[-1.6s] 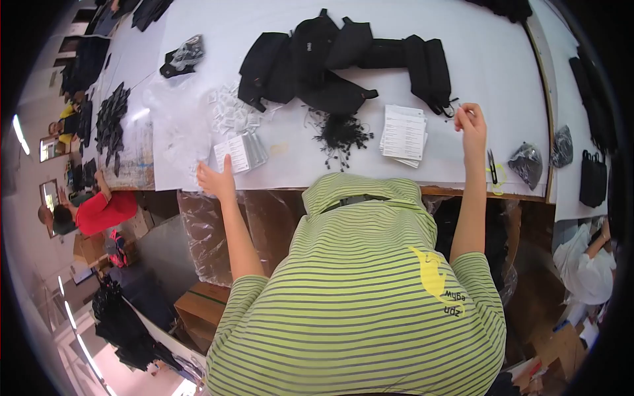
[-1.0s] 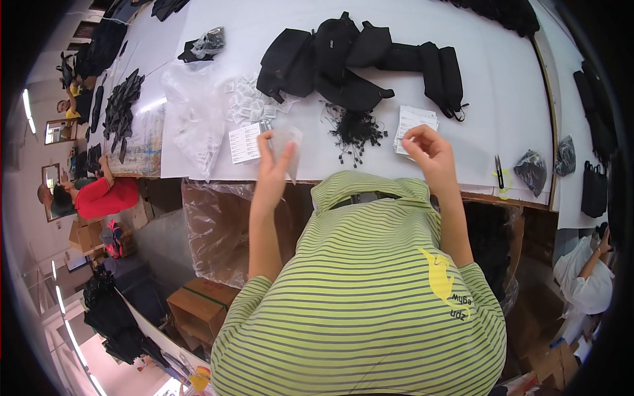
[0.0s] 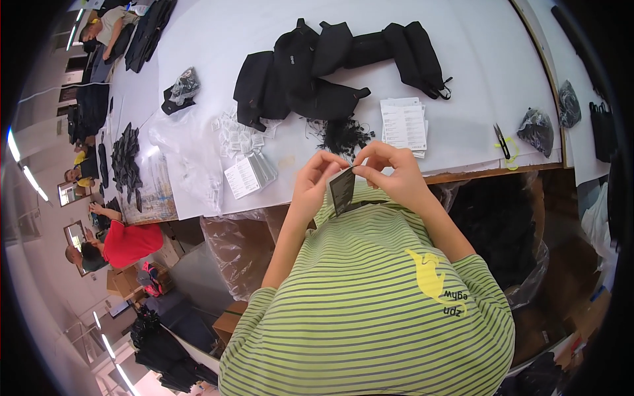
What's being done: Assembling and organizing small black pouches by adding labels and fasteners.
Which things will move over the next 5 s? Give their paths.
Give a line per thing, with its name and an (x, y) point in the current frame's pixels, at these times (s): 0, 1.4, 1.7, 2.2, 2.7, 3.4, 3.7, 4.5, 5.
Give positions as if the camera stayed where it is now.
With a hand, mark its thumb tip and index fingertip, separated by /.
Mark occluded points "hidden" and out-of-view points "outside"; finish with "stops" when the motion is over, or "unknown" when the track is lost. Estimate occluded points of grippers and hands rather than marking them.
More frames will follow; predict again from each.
black zippered pouch: (333, 102) (321, 145) (323, 150) (320, 150) (315, 157) (318, 157) (318, 156) (324, 152) (343, 153)
black and white hang tag: (342, 190) (335, 159) (367, 146) hidden hidden hidden hidden hidden hidden
black string tag fastener: (353, 166) (334, 172) (350, 165) (341, 171) (331, 177) (341, 169) (340, 170) (345, 175) (348, 178)
left hand: (337, 163)/(344, 165) (328, 176)/(323, 177) (329, 180)/(326, 181) (330, 175)/(326, 172) (315, 184)/(319, 185) (329, 174)/(333, 176) (333, 173)/(337, 175) (335, 175)/(343, 172) (328, 162)/(334, 141)
right hand: (357, 172)/(360, 165) (341, 174)/(343, 170) (351, 167)/(353, 163) (343, 178)/(342, 171) (344, 177)/(342, 172) (348, 162)/(344, 161) (344, 171)/(342, 159) (342, 175)/(344, 170) (351, 172)/(352, 164)

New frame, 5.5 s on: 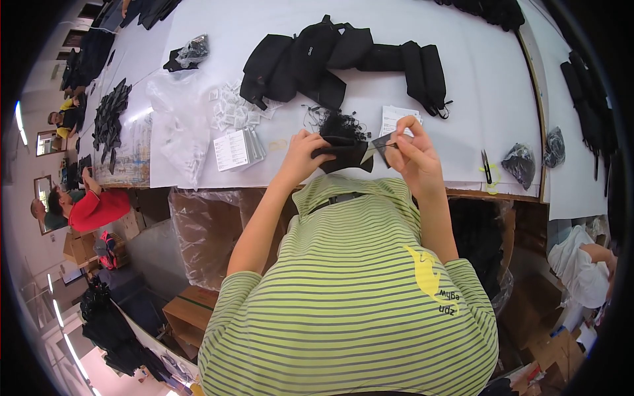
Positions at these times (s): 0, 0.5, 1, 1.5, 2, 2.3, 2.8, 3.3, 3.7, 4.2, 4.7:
black zippered pouch: (345, 155) (349, 160) (353, 162) (350, 160) (356, 175) (353, 170) (345, 160) (341, 158) (361, 172) (368, 173) (361, 167)
black and white hang tag: (378, 146) (400, 119) (405, 122) (407, 122) (405, 137) (404, 145) (402, 157) (427, 147) (443, 106) (447, 100) (346, 145)
black string tag fastener: (386, 145) (417, 143) (423, 146) (428, 147) (425, 162) (416, 153) (402, 139) (389, 126) (418, 137) (429, 136) hidden
left hand: (328, 160)/(328, 149) (331, 164)/(328, 156) (335, 169)/(330, 159) (331, 164)/(327, 155) (334, 180)/(332, 170) (338, 174)/(335, 166) (332, 161)/(335, 160) (326, 158)/(324, 155) (341, 177)/(336, 167) (348, 180)/(342, 170) (352, 180)/(350, 168)
right hand: (399, 138)/(400, 131) (437, 137)/(438, 130) (445, 139)/(448, 134) (447, 140)/(450, 133) (452, 143)/(444, 134) (387, 162)/(373, 155) (391, 176)/(392, 145) (420, 153)/(417, 142) (452, 106)/(441, 110) (455, 102)/(444, 105) (362, 154)/(375, 156)

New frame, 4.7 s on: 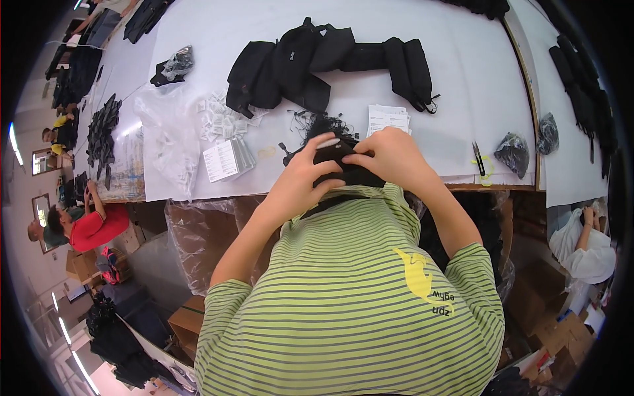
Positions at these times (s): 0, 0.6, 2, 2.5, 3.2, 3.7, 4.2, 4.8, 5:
black zippered pouch: (349, 170) (333, 165) (288, 129) (337, 151) (285, 127) (324, 148) (293, 133) (326, 121) (332, 127)
left hand: (340, 184)/(337, 172) (263, 123)/(253, 123) (293, 131)/(294, 121) (345, 155)/(339, 138) (278, 116)/(293, 113) (325, 145)/(330, 130) (279, 112)/(299, 121) (296, 126)/(314, 112) (308, 136)/(293, 113)
right hand: (348, 157)/(362, 158) (358, 178)/(363, 167) (332, 146)/(334, 138) (370, 113)/(361, 96) (330, 186)/(332, 176) (353, 116)/(357, 111) (321, 189)/(323, 182) (352, 144)/(355, 120) (365, 136)/(364, 121)

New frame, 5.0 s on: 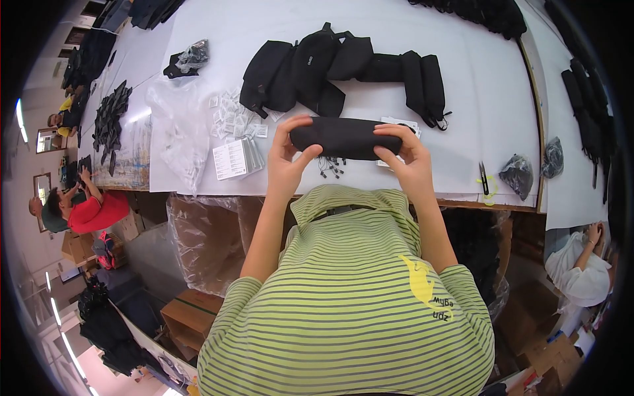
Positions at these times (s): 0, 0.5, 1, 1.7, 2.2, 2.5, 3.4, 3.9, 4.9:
black zippered pouch: (346, 138) (456, 80) (450, 87) stops
black zippered pouch: (262, 72) (262, 72) (262, 72) (262, 72) (262, 72) (262, 72) (262, 72) (260, 72) (286, 133)
black and white hang tag: (230, 159) (227, 159) (225, 159) (244, 186) (283, 173) (295, 166) (315, 174) (332, 124) (319, 156)
black string tag fastener: hidden hidden hidden hidden (302, 152) (314, 149) (321, 151) hidden hidden
left hand: (322, 145)/(308, 121) (242, 144)/(233, 133) (230, 157)/(208, 160) (256, 180)/(244, 179) (300, 167)/(290, 163) (308, 161)/(300, 158) (317, 155)/(317, 155) (259, 101)/(252, 104) (302, 174)/(303, 167)
right hand: (377, 150)/(378, 135) (467, 104)/(470, 102) (394, 122)/(396, 116) (308, 131)/(310, 128) (305, 156)/(309, 154) (315, 155)/(317, 152) (325, 152)/(328, 153) (340, 132)/(340, 138) (315, 177)/(313, 169)

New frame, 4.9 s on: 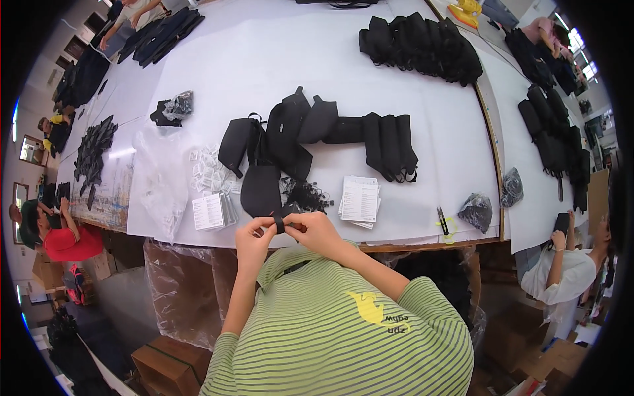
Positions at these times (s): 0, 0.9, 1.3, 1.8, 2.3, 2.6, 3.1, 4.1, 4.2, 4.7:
black zippered pouch: (262, 190) (294, 255) (295, 249) (296, 252) (300, 242) (301, 228) (317, 245) (314, 244) (318, 243) (320, 243)
black and white hang tag: (289, 211) hidden hidden hidden (324, 247) (331, 224) (361, 237) (410, 200) (401, 190) (384, 189)
black string tag fastener: hidden (307, 228) (311, 222) (308, 222) (336, 205) (354, 194) (367, 198) (383, 203) (381, 194) hidden
left hand: (275, 226)/(276, 220) (302, 231)/(301, 229) (303, 225)/(303, 223) (304, 228)/(302, 227) (304, 232)/(313, 222) (297, 235)/(297, 225) (307, 249)/(302, 243) (300, 244)/(298, 236) (305, 249)/(301, 241) (313, 256)/(308, 249)
right hand: (286, 229)/(284, 223) (313, 220)/(314, 216) (315, 216)/(316, 210) (310, 222)/(312, 219) (336, 195)/(335, 189) (370, 180)/(368, 179) (367, 192)/(345, 198) (403, 201)/(402, 197) (400, 189)/(400, 187) (393, 179)/(382, 193)

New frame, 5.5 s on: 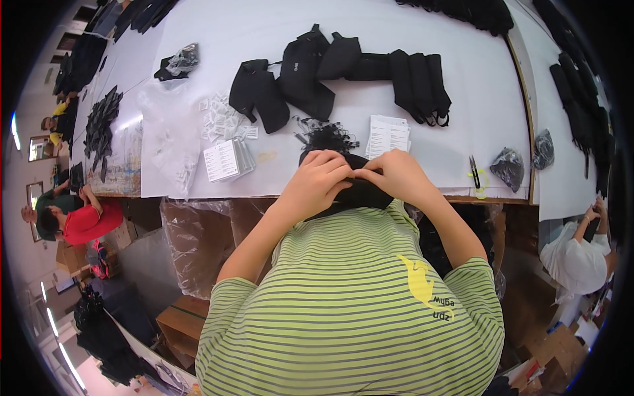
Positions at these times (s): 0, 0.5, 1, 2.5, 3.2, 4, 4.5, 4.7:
black zippered pouch: (355, 186) (342, 177) (347, 172) (329, 148) (336, 160) (286, 142) (293, 141) (295, 145)
left hand: (348, 186)/(348, 176) (256, 129)/(249, 123) (288, 132)/(278, 126) (330, 147)/(329, 133) (341, 154)/(339, 146) (270, 120)/(293, 120) (283, 130)/(299, 119) (291, 130)/(306, 121)
right hand: (359, 175)/(366, 172) (369, 192)/(371, 184) (367, 186)/(368, 176) (370, 131)/(352, 127) (365, 115)/(375, 109) (323, 192)/(331, 188) (340, 161)/(362, 124) (320, 194)/(324, 143)

